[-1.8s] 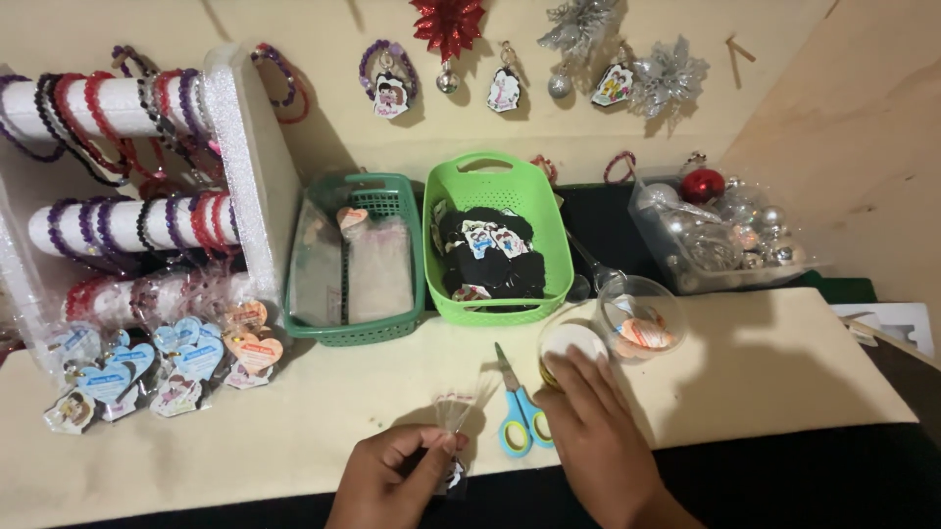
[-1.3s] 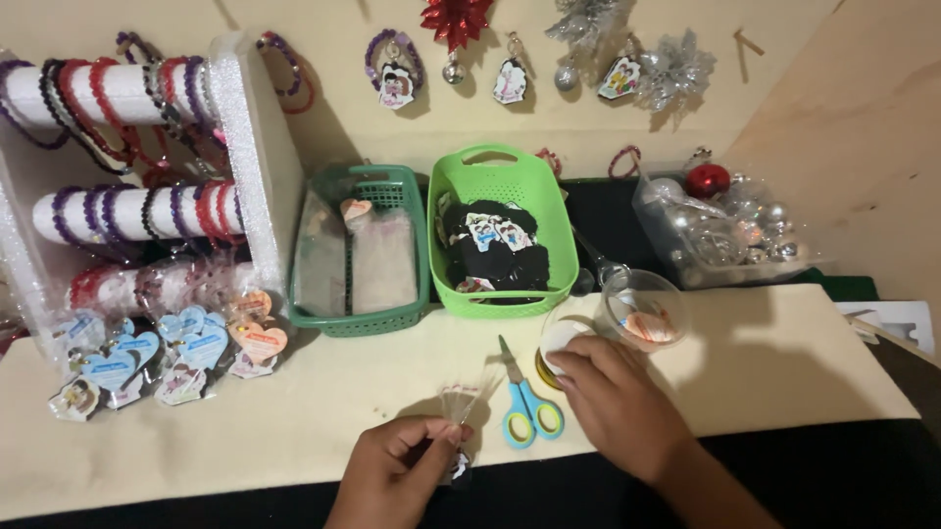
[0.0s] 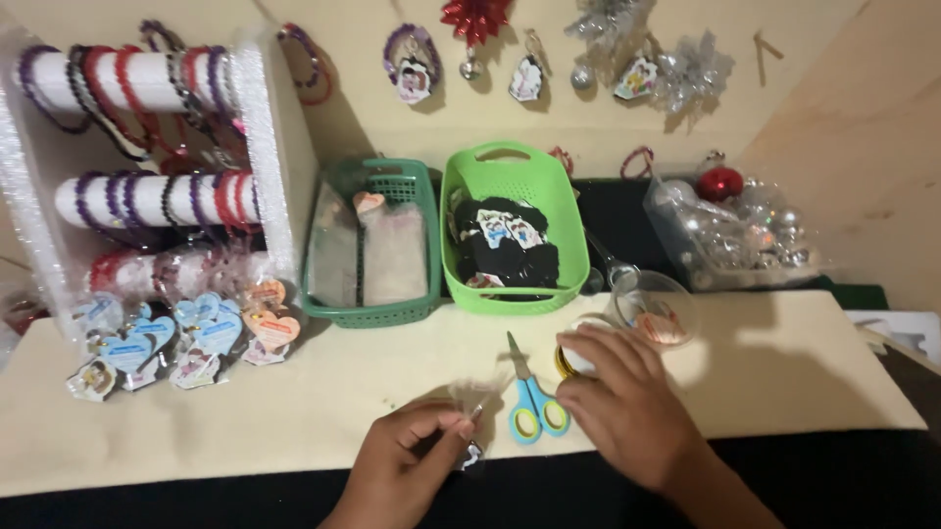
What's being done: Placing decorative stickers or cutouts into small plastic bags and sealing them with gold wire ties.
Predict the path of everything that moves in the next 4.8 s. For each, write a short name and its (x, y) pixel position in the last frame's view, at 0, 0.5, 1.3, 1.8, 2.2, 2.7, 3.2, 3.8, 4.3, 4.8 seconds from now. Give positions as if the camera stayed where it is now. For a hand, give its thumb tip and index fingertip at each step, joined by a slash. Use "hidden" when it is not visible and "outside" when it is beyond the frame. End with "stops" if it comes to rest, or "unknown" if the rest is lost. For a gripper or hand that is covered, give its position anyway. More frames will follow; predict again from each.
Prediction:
clear plastic bag with a cartoon cutout inside: (469, 436) (492, 440) (495, 438) (476, 425) (451, 411) (434, 402) (434, 400) (438, 406) stops
blue and yellow scissors: (532, 395) (532, 395) (532, 395) (532, 395) (532, 398) (532, 465) (509, 472) (502, 456) (501, 455) (529, 412)
left hand: (465, 428)/(472, 430) (481, 455)/(493, 439) (481, 451)/(492, 436) (471, 438)/(486, 424) (448, 406)/(461, 406) (430, 395)/(443, 395) (431, 395)/(443, 397) (435, 401)/(445, 405) (438, 404)/(447, 407) (438, 408)/(448, 411)
right hand: (571, 406)/(567, 393) (536, 445)/(534, 434) (536, 439)/(536, 430) (540, 419)/(551, 393) (543, 423)/(559, 405) (566, 499)/(580, 473) (528, 513)/(525, 500) (506, 480)/(514, 493) (498, 488)/(511, 521) (524, 451)/(545, 446)

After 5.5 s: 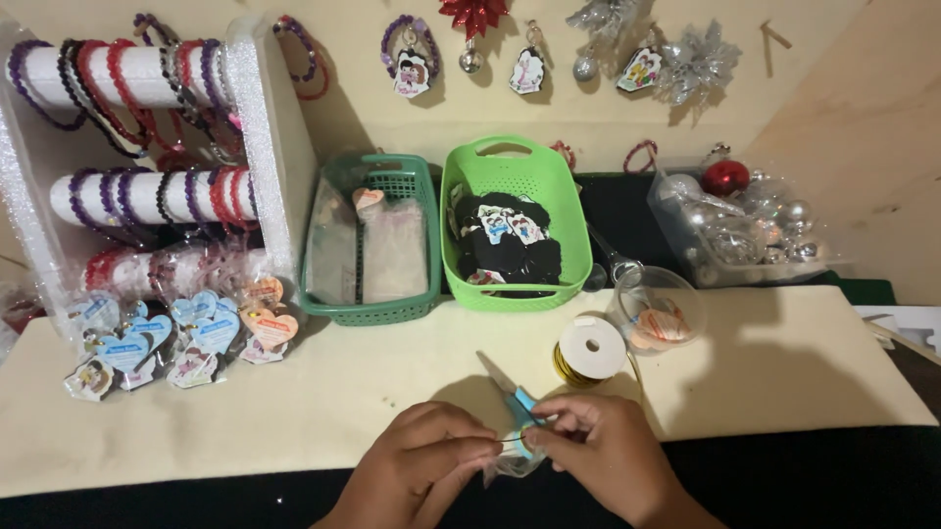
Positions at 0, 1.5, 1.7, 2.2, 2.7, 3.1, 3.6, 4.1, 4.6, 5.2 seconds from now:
left hand: (482, 467)/(492, 449) (491, 460)/(498, 434) (488, 462)/(488, 444) (490, 467)/(485, 461) (488, 462)/(498, 453) (492, 466)/(497, 446) (498, 476)/(513, 447) (491, 463)/(496, 441) (495, 462)/(497, 447) (498, 460)/(490, 415)
right hand: (535, 439)/(537, 425) (516, 458)/(508, 448) (515, 459)/(510, 453) (515, 469)/(508, 459) (520, 454)/(516, 444) (519, 453)/(515, 443) (518, 463)/(517, 455) (518, 456)/(520, 450) (523, 451)/(531, 448) (526, 453)/(533, 450)

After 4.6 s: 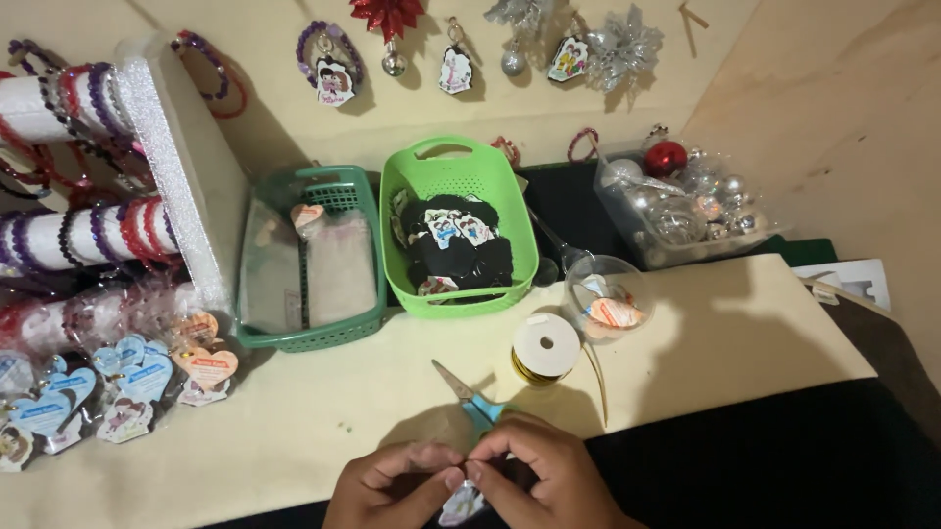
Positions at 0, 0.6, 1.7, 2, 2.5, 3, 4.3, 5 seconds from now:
clear plastic bag with a cartoon cutout inside: (462, 485) (454, 484) (451, 471) (448, 468) (442, 475) (436, 476) stops
orange heart-shaped tag: (615, 313) (615, 313) (615, 313) (610, 313) (603, 312) (600, 311) (483, 446) (479, 446)
left hand: (453, 482)/(454, 466) (456, 480)/(445, 433) (446, 473)/(431, 410) (445, 470)/(429, 415) (445, 470)/(433, 416) (440, 466)/(430, 422) (431, 461)/(427, 415) (429, 464)/(428, 417)
right hand: (474, 472)/(482, 467) (478, 473)/(484, 468) (484, 472)/(494, 464) (601, 327)/(599, 316) (613, 314)/(623, 293) (613, 317)/(616, 298) (481, 461)/(476, 418) (479, 459)/(471, 416)

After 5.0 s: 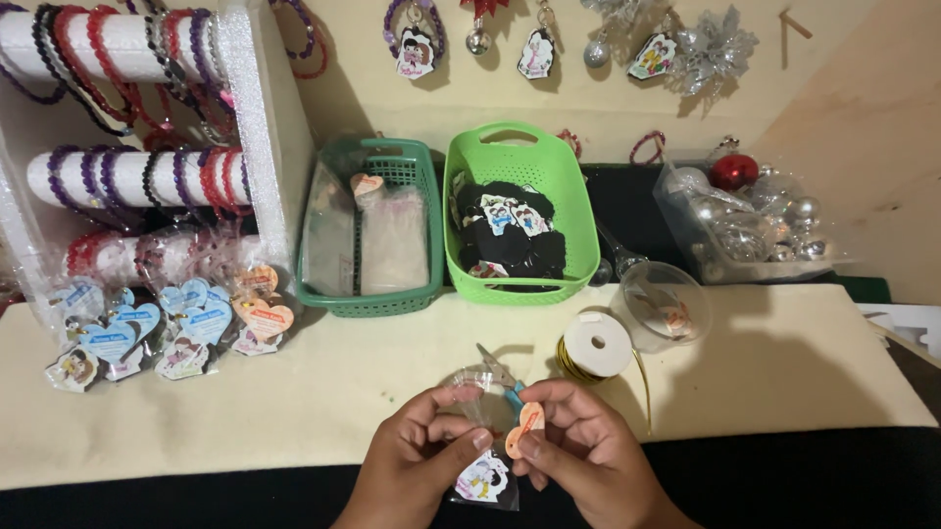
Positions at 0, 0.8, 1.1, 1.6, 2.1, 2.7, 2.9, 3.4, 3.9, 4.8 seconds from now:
left hand: (480, 441)/(478, 395) (483, 446)/(479, 397) (481, 447)/(480, 405) (486, 454)/(485, 431) (483, 453)/(486, 439) (485, 456)/(486, 436) (483, 455)/(488, 437) (487, 457)/(491, 433) (487, 456)/(486, 415) (494, 521)/(502, 461)
right hand: (531, 443)/(523, 400) (528, 441)/(521, 401) (520, 447)/(513, 402) (515, 453)/(515, 414) (517, 453)/(524, 419) (516, 453)/(528, 418) (517, 450)/(532, 419) (523, 443)/(532, 423) (514, 461)/(511, 421) outside/(526, 525)

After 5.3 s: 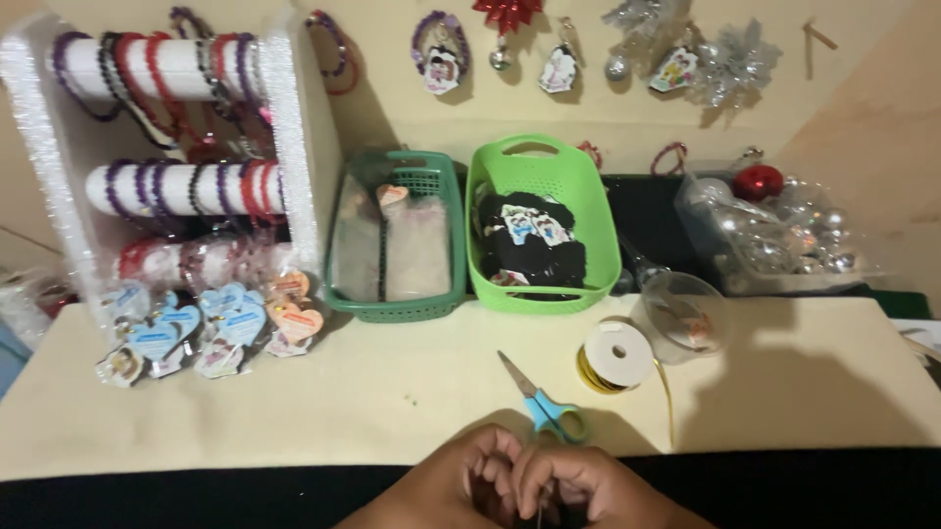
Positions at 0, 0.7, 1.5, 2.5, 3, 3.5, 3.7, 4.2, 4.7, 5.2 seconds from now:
clear plastic bag with a cartoon cutout inside: hidden (519, 457) (508, 452) (198, 334) (174, 349) (181, 345) (182, 346) (170, 361) stops
orange heart-shaped tag: hidden (541, 433) (531, 445) (179, 321) (160, 334) (166, 327) (180, 329) (186, 335) stops
left hand: outside/(521, 469) (498, 446)/(507, 434) (500, 448)/(504, 443) (148, 328)/(167, 316) (129, 329)/(125, 326) (145, 330)/(132, 326) (153, 334)/(135, 326) (130, 308)/(91, 294) (410, 236)/(386, 213) (397, 239)/(391, 229)
right hand: outside/(535, 515) (558, 434)/(550, 420) (537, 457)/(537, 424) unknown

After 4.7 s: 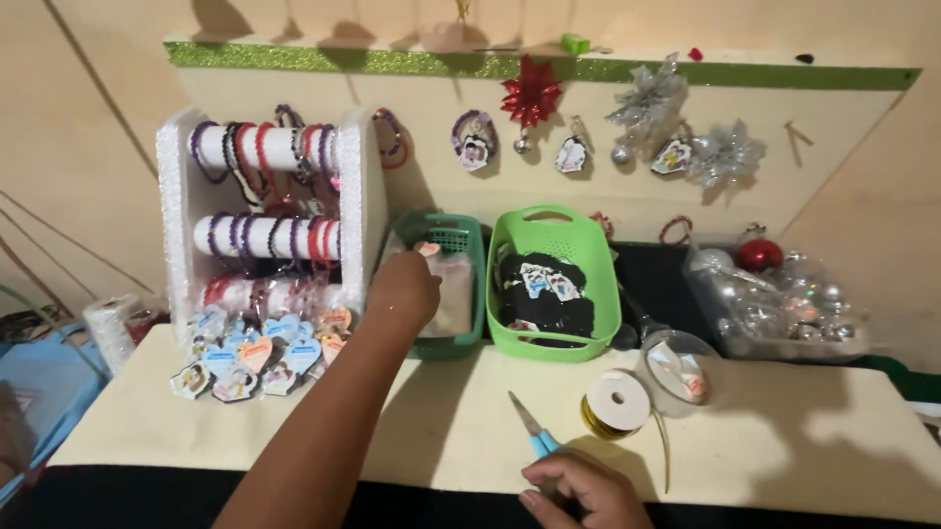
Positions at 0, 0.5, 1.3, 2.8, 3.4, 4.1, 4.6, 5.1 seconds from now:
empty clear plastic bag: hidden (449, 293) (447, 358) (514, 465) (507, 461) (515, 464) (517, 464) (517, 478)
cartoon couple cutout: hidden hidden hidden hidden (549, 286) (563, 396) (597, 445) (590, 448)
left hand: (441, 282)/(422, 262) (430, 286)/(425, 276) (427, 339)/(438, 338) (522, 472)/(523, 466) (516, 468)/(516, 462) (514, 464)/(516, 457) (512, 456)/(515, 453) (516, 479)/(519, 468)
right hand: (529, 497)/(530, 473) (528, 502)/(530, 473) (527, 492)/(530, 470) (575, 312)/(569, 300) (556, 330)/(543, 294) (588, 401)/(579, 381) (619, 456)/(621, 443) (599, 455)/(592, 407)

